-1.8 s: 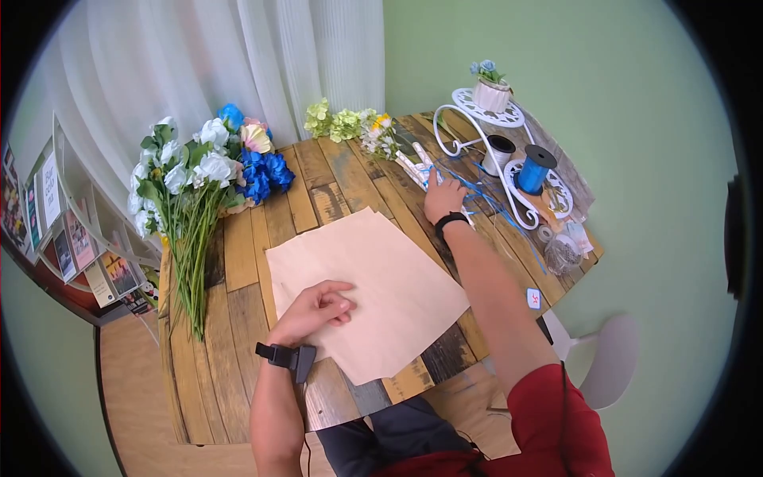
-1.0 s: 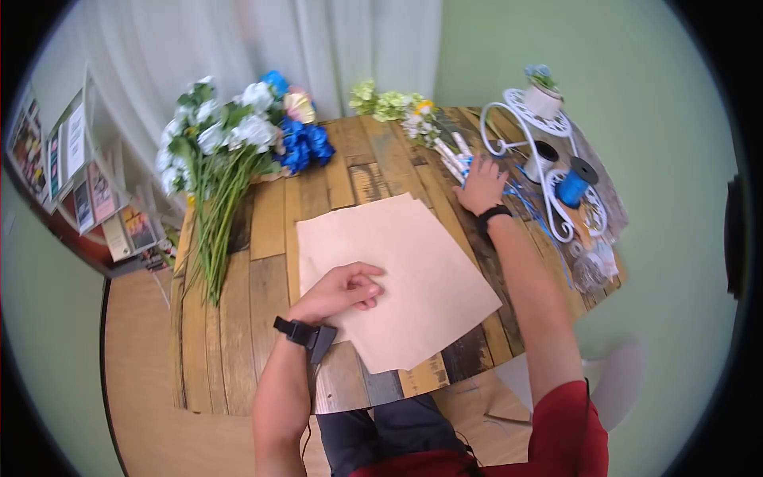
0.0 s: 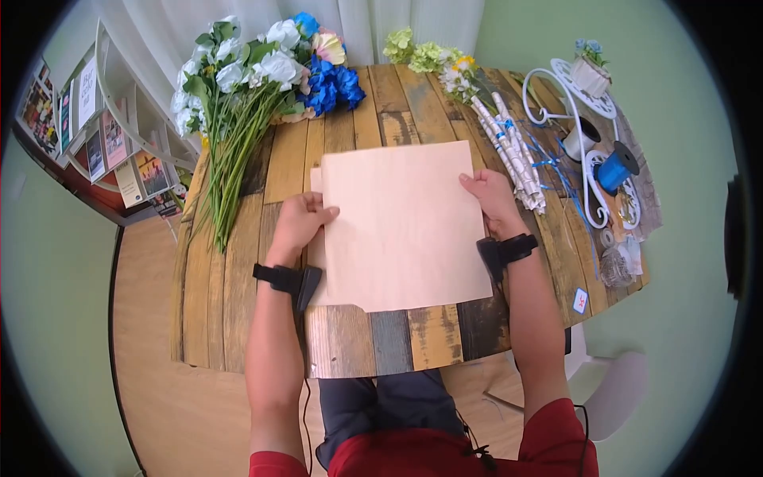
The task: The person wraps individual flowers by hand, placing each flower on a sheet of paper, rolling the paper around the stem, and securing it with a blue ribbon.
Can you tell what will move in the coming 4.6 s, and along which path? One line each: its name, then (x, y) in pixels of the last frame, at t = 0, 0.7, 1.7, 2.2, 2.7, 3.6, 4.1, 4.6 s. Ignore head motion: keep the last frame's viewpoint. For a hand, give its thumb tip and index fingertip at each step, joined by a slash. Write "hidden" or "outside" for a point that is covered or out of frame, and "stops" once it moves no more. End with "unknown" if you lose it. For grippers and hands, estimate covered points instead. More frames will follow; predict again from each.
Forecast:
beige wrapping paper sheet with patterned back: (403, 224) (409, 196) (398, 196) (399, 198) (399, 198) (399, 200) (402, 197) (398, 189)
pink and cream flower with long stem: (329, 49) (329, 49) (329, 49) (329, 49) (329, 47) (324, 52) (331, 2) (415, 52)
left hand: (338, 213)/(328, 203) (342, 224)/(347, 219) (200, 195)/(194, 190) (181, 192)/(182, 189) (210, 179)/(207, 174) (202, 153)/(200, 157) (281, 160)/(286, 161) (442, 191)/(437, 193)
right hand: (459, 176)/(463, 184) (482, 163)/(475, 168) (452, 196)/(443, 192) (453, 197)/(443, 191) (453, 196)/(442, 191) (454, 195)/(442, 190) (455, 194)/(442, 189) (461, 195)/(445, 180)

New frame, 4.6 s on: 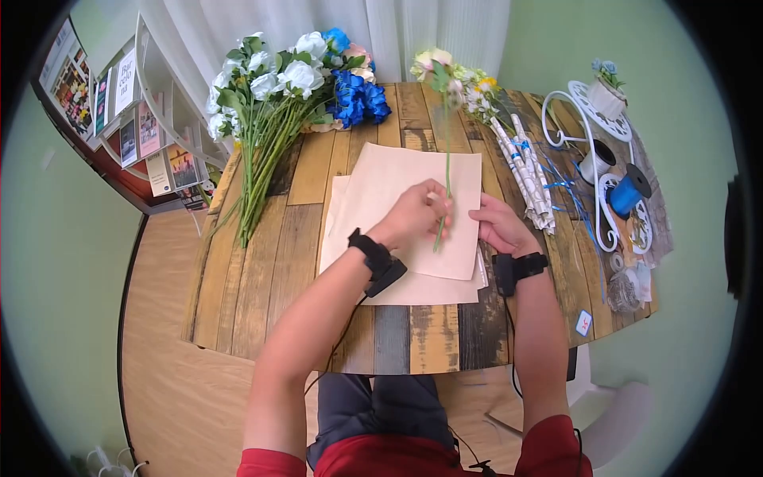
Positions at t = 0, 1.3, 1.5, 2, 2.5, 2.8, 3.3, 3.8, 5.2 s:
beige wrapping paper sheet with patterned back: (411, 200) (405, 181) (399, 180) (388, 195) (375, 196) (364, 200) (383, 174) (387, 179) (353, 166)
pink and cream flower with long stem: (439, 72) (477, 101) (474, 103) (481, 122) (483, 123) (475, 125) (533, 96) (521, 82) (512, 104)
left hand: (451, 204)/(447, 207) (445, 242)/(443, 205) (426, 237)/(433, 200) (399, 250)/(406, 236) (390, 280)/(385, 253) (380, 267)/(379, 253) (374, 237)/(365, 236) (380, 241)/(375, 238) (267, 182)/(277, 174)
right hand: (471, 210)/(457, 195) (459, 158)/(442, 155) (454, 156)/(438, 154) (455, 163)/(440, 161) (451, 166)/(436, 166) (437, 167)/(422, 168) (464, 132)/(438, 122) (462, 130)/(446, 114) (463, 137)/(451, 139)

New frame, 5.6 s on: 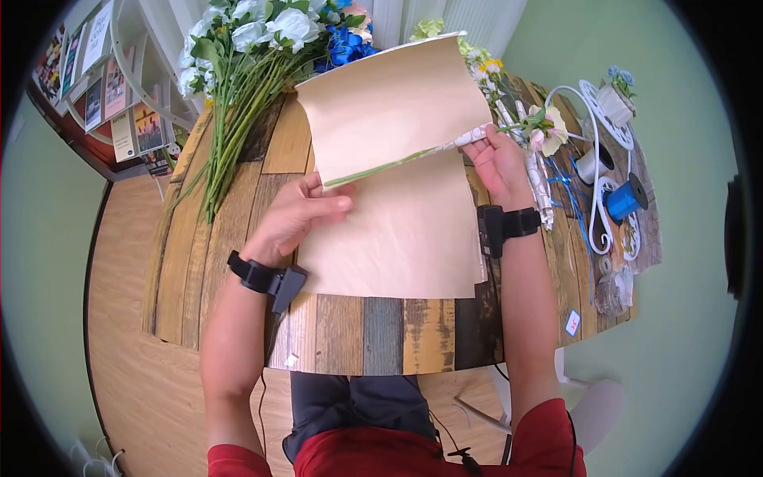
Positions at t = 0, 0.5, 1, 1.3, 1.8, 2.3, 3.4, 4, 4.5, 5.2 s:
beige wrapping paper sheet with patterned back: (393, 110) (389, 147) (392, 140) (410, 132) (417, 135) (407, 140) (416, 129) (414, 142) (397, 143) (370, 175)
pink and cream flower with long stem: (542, 129) (536, 136) (539, 140) (548, 145) (552, 142) (570, 103) (556, 123) (555, 130) (550, 112) (545, 179)
left hand: (338, 185)/(345, 177) (335, 180)/(332, 194) (353, 191)/(363, 175) (380, 171)/(395, 161) (380, 174)/(385, 166) (392, 188)/(391, 179) (365, 167)/(368, 155) (384, 190)/(373, 188) (372, 196)/(367, 191) (344, 228)/(339, 221)
right hand: (486, 125)/(473, 124) (474, 131)/(463, 130) (475, 137)/(463, 134) (485, 133)/(473, 129) (480, 127)/(466, 119) (473, 133)/(466, 122) (490, 120)/(465, 108) (479, 136)/(465, 123) (482, 143)/(460, 127) (424, 218)/(429, 211)

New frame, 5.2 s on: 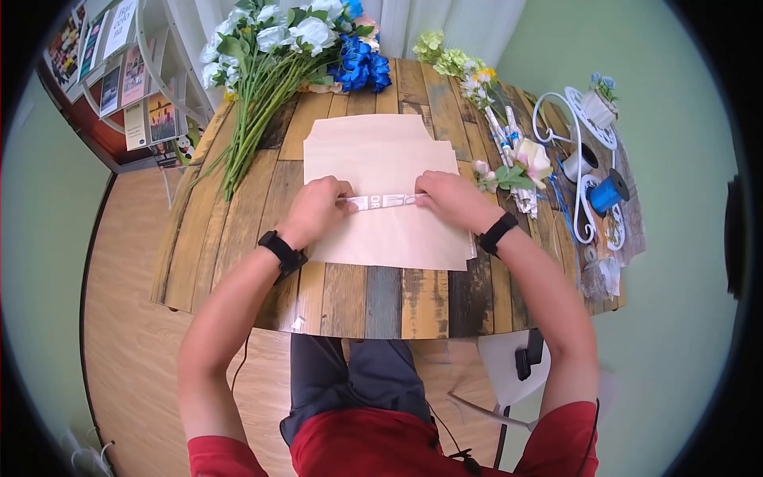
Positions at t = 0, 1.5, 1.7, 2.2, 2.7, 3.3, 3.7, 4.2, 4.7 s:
beige wrapping paper sheet with patterned back: (376, 161) (379, 162) (380, 162) (389, 152) (424, 95) (425, 83) (424, 81) (442, 102) (440, 106)
pink and cream flower with long stem: (525, 166) (520, 162) (520, 161) (525, 147) (542, 21) (567, 94) (561, 58) (583, 109) (591, 127)
left hand: (352, 206)/(347, 200) (340, 204)/(341, 198) (339, 201)/(341, 198) (363, 185)/(358, 181) (354, 129)/(348, 126) (376, 141)/(372, 136) (382, 135)/(382, 127) (367, 152)/(362, 146) (353, 149)/(350, 141)
right hand: (421, 199)/(425, 194) (421, 194)/(425, 191) (418, 193)/(423, 191) (427, 170)/(432, 169) (431, 121)/(420, 112) (483, 81)/(461, 64) (470, 79)/(451, 63) (515, 90)/(498, 72) (518, 90)/(503, 75)

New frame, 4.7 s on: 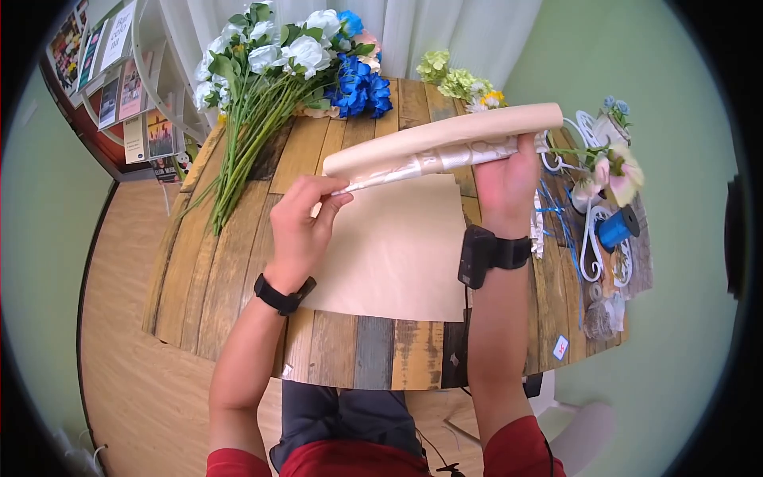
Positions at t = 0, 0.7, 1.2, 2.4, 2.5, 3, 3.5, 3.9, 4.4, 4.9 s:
beige wrapping paper sheet with patterned back: (441, 145) (451, 142) (447, 128) (460, 139) (458, 141) (448, 128) (439, 122) (442, 144) (440, 143) (447, 141)
pink and cream flower with long stem: (612, 174) (610, 162) (614, 145) (609, 113) (586, 135) (611, 160) (592, 165) (589, 167) (592, 99) (609, 162)
left hand: (343, 194)/(339, 186) (334, 190)/(335, 191) (324, 184)/(324, 186) (321, 182)/(324, 194) (325, 185)/(327, 203) (337, 198)/(339, 205) (345, 202)/(336, 196) (337, 201)/(334, 191) (338, 199)/(333, 193) (327, 188)/(335, 212)
right hand: (531, 124)/(514, 107) (562, 138)/(532, 102) (545, 123)/(509, 89) (534, 123)/(510, 104) (536, 124)/(511, 104) (539, 124)/(515, 102) (526, 120)/(504, 101) (522, 122)/(500, 106) (510, 128)/(505, 106) (503, 117)/(504, 107)

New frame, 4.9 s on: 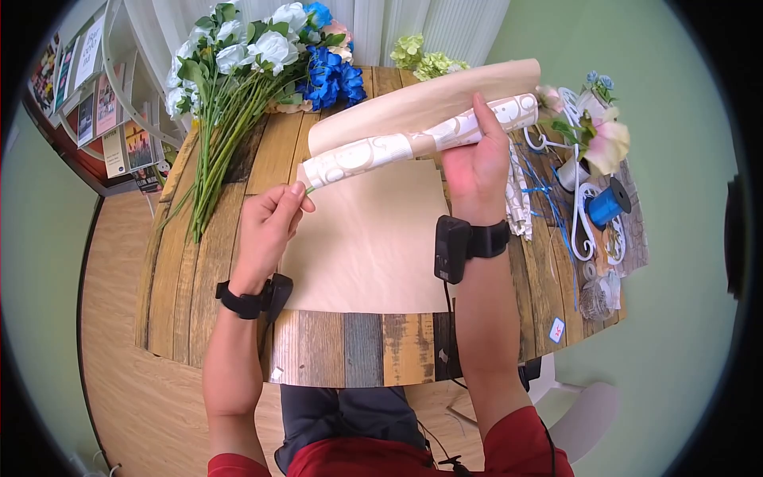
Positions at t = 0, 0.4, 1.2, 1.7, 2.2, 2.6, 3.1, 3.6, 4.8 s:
beige wrapping paper sheet with patterned back: (420, 125) (424, 123) (411, 118) (346, 141) (342, 180) (313, 203) (311, 203) (307, 202) (300, 198)
pink and cream flower with long stem: (596, 137) (573, 136) (553, 112) (488, 136) (516, 141) (481, 175) (481, 174) (478, 167) (437, 133)
left hand: (298, 186)/(309, 210) (297, 181)/(308, 184) (383, 166)/(377, 153) (320, 178)/(323, 168) (301, 231)/(306, 224) (329, 277)/(322, 266) (329, 272)/(327, 264) (316, 280)/(315, 270) (305, 274)/(294, 272)
right hand: (478, 96)/(479, 85) (472, 105)/(479, 89) (431, 122)/(439, 109) (451, 119)/(429, 111) (467, 165)/(439, 154) (438, 197)/(426, 194) (409, 204)/(410, 197) (394, 203)/(389, 199) (379, 217)/(359, 208)

